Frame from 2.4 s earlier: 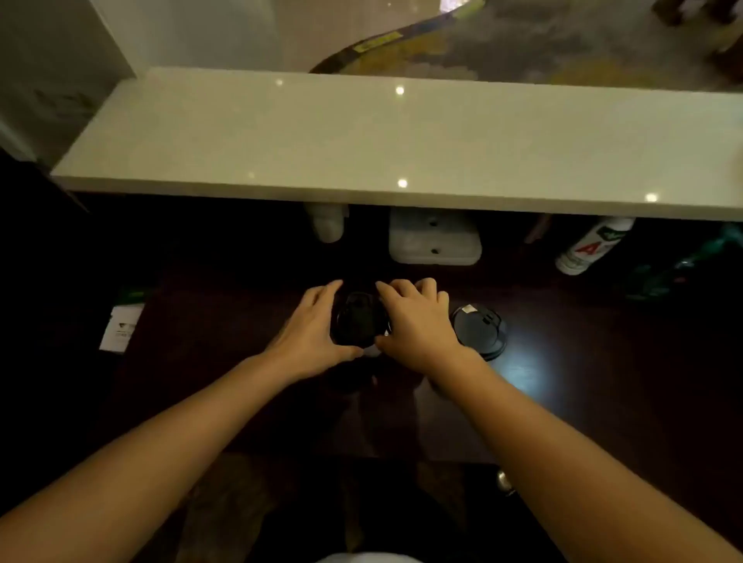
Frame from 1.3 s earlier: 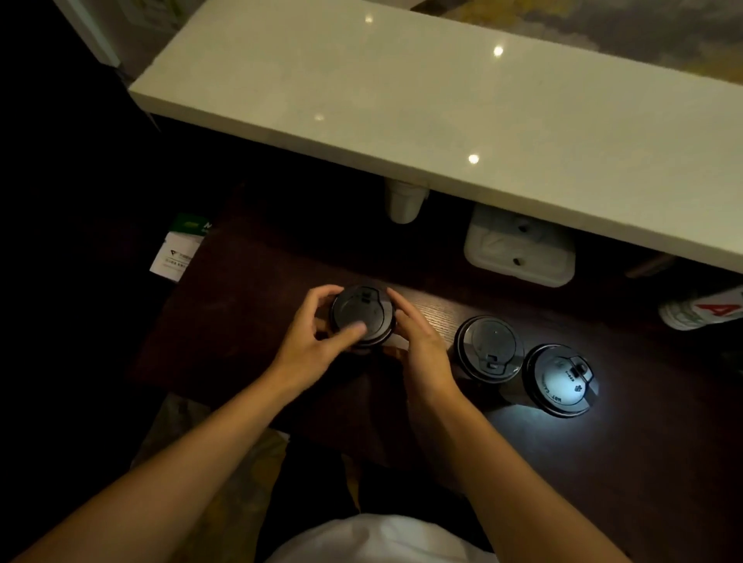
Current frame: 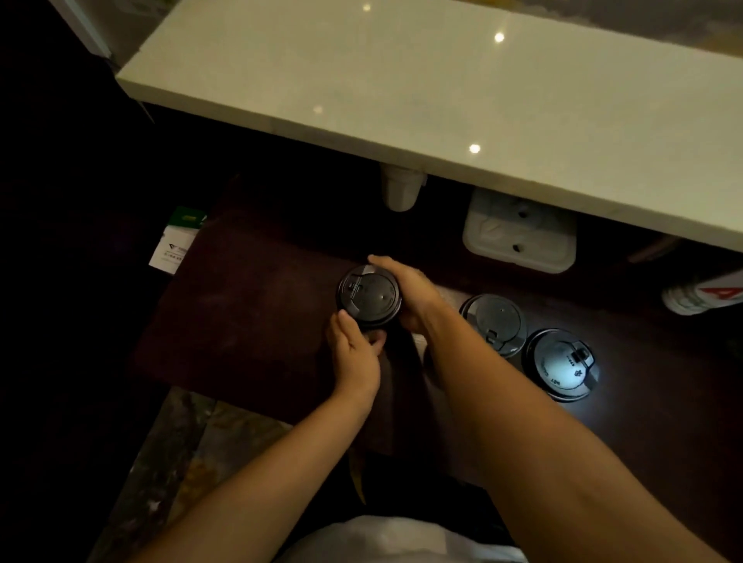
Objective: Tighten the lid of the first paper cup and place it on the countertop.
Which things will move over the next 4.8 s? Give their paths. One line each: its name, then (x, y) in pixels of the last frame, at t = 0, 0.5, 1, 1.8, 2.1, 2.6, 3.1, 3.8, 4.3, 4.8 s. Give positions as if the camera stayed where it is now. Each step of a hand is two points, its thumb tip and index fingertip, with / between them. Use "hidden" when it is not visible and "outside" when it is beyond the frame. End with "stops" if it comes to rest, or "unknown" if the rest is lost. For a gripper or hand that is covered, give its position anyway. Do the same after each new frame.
white paper cup with black lid: (369, 298) (364, 302) (366, 304) (348, 297) (348, 298) (351, 298) (354, 294) (352, 297) (360, 302) (344, 320)
left hand: (345, 311)/(341, 302) (337, 314)/(333, 308) (332, 281)/(353, 283) (334, 316)/(329, 312) (337, 318)/(331, 317) (316, 272)/(328, 273) (318, 291)/(332, 285) (325, 306)/(311, 291) (377, 321)/(355, 258) (354, 307)/(339, 259)
right hand: (365, 261)/(362, 277) (367, 250)/(361, 261) (397, 297)/(373, 291) (337, 257)/(333, 261) (338, 242)/(334, 252) (385, 288)/(365, 288) (371, 263)/(359, 269) (403, 258)/(380, 256) (344, 342)/(360, 289) (335, 360)/(341, 295)

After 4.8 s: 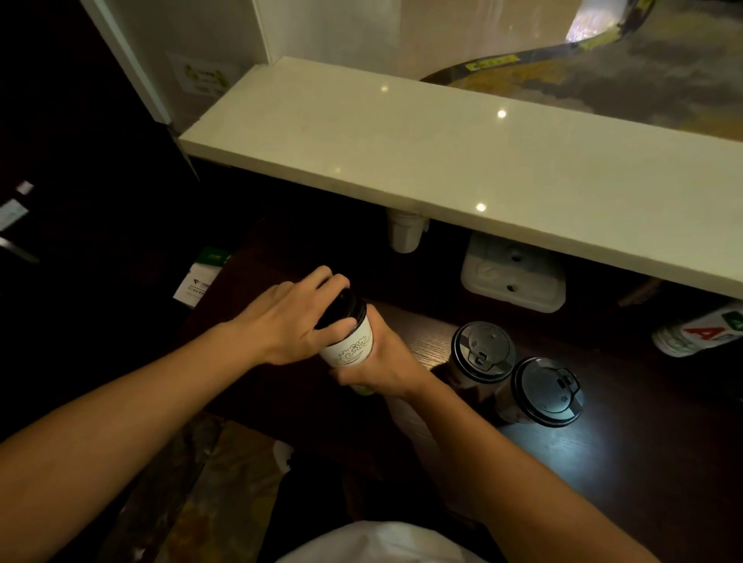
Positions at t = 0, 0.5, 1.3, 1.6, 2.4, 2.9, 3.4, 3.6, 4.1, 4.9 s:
white paper cup with black lid: (348, 337) (363, 332) (365, 327) (363, 329) (373, 327) (351, 314) (365, 343) (369, 347) (395, 245) (418, 271)
left hand: (357, 320)/(347, 283) (370, 295)/(343, 286) (366, 306)/(359, 282) (357, 282)/(334, 298) (365, 301)/(363, 278) (328, 280)/(338, 252) (333, 361)/(344, 322) (330, 361)/(331, 315) stops
right hand: (338, 374)/(347, 317) (345, 367)/(361, 315) (360, 369)/(366, 309) (358, 368)/(370, 312) (339, 353)/(376, 310) (322, 321)/(364, 297) (338, 344)/(373, 328) (340, 355)/(378, 332) (373, 286)/(412, 216) (397, 294)/(386, 258)

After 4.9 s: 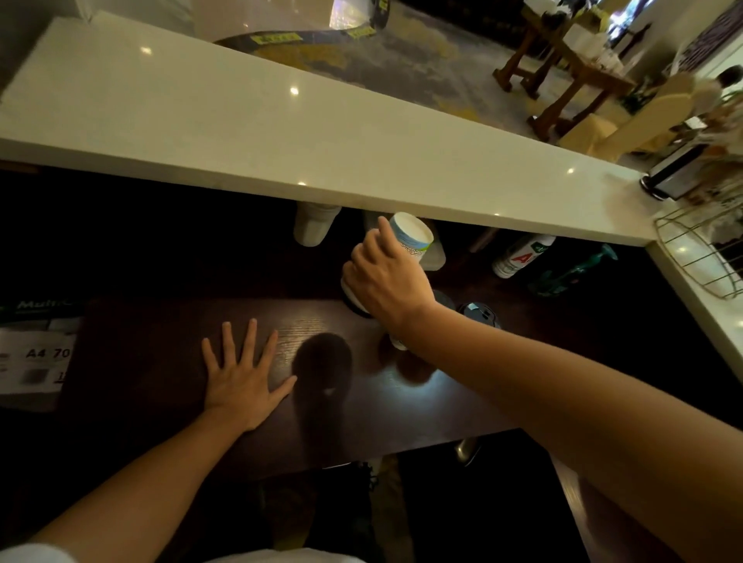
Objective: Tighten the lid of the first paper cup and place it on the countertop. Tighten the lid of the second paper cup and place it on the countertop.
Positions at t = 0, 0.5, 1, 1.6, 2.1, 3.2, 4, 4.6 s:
white paper cup with black lid: (389, 260) (402, 256) (384, 258) (377, 274) (398, 210) (376, 126) (370, 130) (370, 130)
left hand: (297, 373)/(271, 327) (296, 373)/(270, 328) (297, 372)/(273, 329) (303, 347)/(293, 317) (371, 246)/(381, 194) (368, 170)/(348, 119) (431, 271)/(439, 258) (415, 324)/(422, 281)
right hand: (376, 286)/(351, 255) (386, 286)/(376, 231) (365, 276)/(392, 239) (375, 293)/(378, 264) (409, 226)/(403, 196) (378, 156)/(390, 123) (458, 249)/(456, 234) (445, 335)/(457, 310)

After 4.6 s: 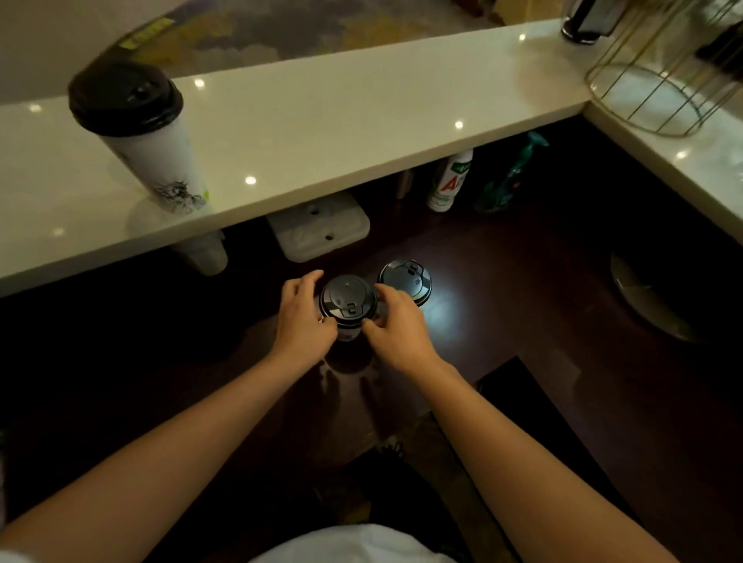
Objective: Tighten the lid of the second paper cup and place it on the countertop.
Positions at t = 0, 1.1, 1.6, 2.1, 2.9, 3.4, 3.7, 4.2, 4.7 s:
white paper cup with black lid: (347, 305) (318, 309) (313, 311) (317, 308) (314, 315) (316, 316) (309, 326) (309, 323) (317, 330)
left hand: (330, 323)/(321, 274) (343, 330)/(289, 295) (278, 312)/(284, 300) (280, 314)/(289, 305) (319, 336)/(320, 344) (269, 316)/(286, 313) (289, 334)/(295, 326) (267, 316)/(282, 326) (311, 358)/(297, 355)
right hand: (363, 324)/(374, 287) (333, 325)/(326, 286) (327, 297)/(315, 281) (327, 283)/(316, 289) (286, 285)/(281, 295) (333, 288)/(315, 300) (324, 295)/(309, 314) (322, 292)/(305, 313) (283, 312)/(283, 315)

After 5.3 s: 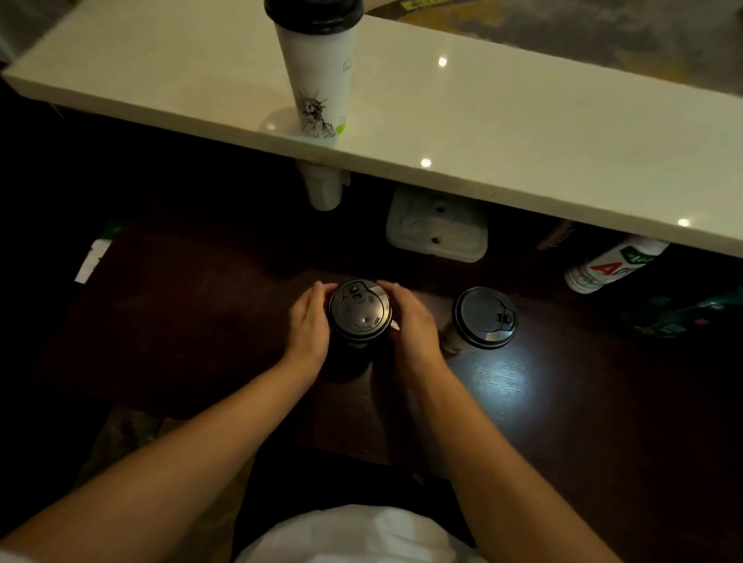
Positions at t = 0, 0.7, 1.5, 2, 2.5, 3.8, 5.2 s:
white paper cup with black lid: (359, 312) (358, 310) (370, 313) (353, 331) (352, 280) (365, 299) (403, 191)
left hand: (318, 282)/(342, 288) (322, 308)/(325, 301) (382, 333)/(370, 264) (370, 282)/(360, 261) (336, 238)/(327, 257) (342, 257)/(334, 259) (319, 345)/(292, 301)
right hand: (392, 289)/(373, 287) (357, 274)/(350, 275) (367, 346)/(371, 304) (341, 345)/(347, 302) (348, 328)/(357, 265) (350, 341)/(364, 279) (394, 235)/(379, 148)

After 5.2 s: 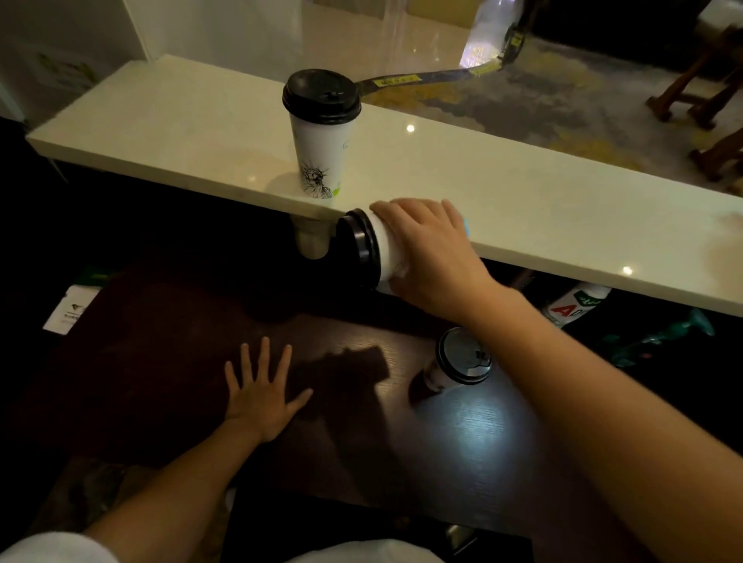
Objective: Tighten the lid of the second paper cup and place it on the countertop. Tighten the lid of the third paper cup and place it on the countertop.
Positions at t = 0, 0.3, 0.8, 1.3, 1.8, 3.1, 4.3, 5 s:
white paper cup with black lid: (395, 245) (401, 238) (386, 293) (399, 228) (382, 292) (437, 193) (446, 157) (451, 161)
left hand: (311, 386)/(283, 344) (310, 388)/(286, 345) (309, 389)/(286, 347) (310, 389)/(285, 346) (309, 391)/(285, 347) (416, 242)/(403, 183) (423, 215)/(409, 142) (460, 247)/(451, 197)
right hand: (387, 282)/(374, 211) (379, 259)/(366, 223) (367, 320)/(351, 285) (382, 267)/(386, 207) (369, 301)/(373, 268) (446, 197)/(441, 180) (444, 192)/(469, 162) (482, 225)/(491, 202)

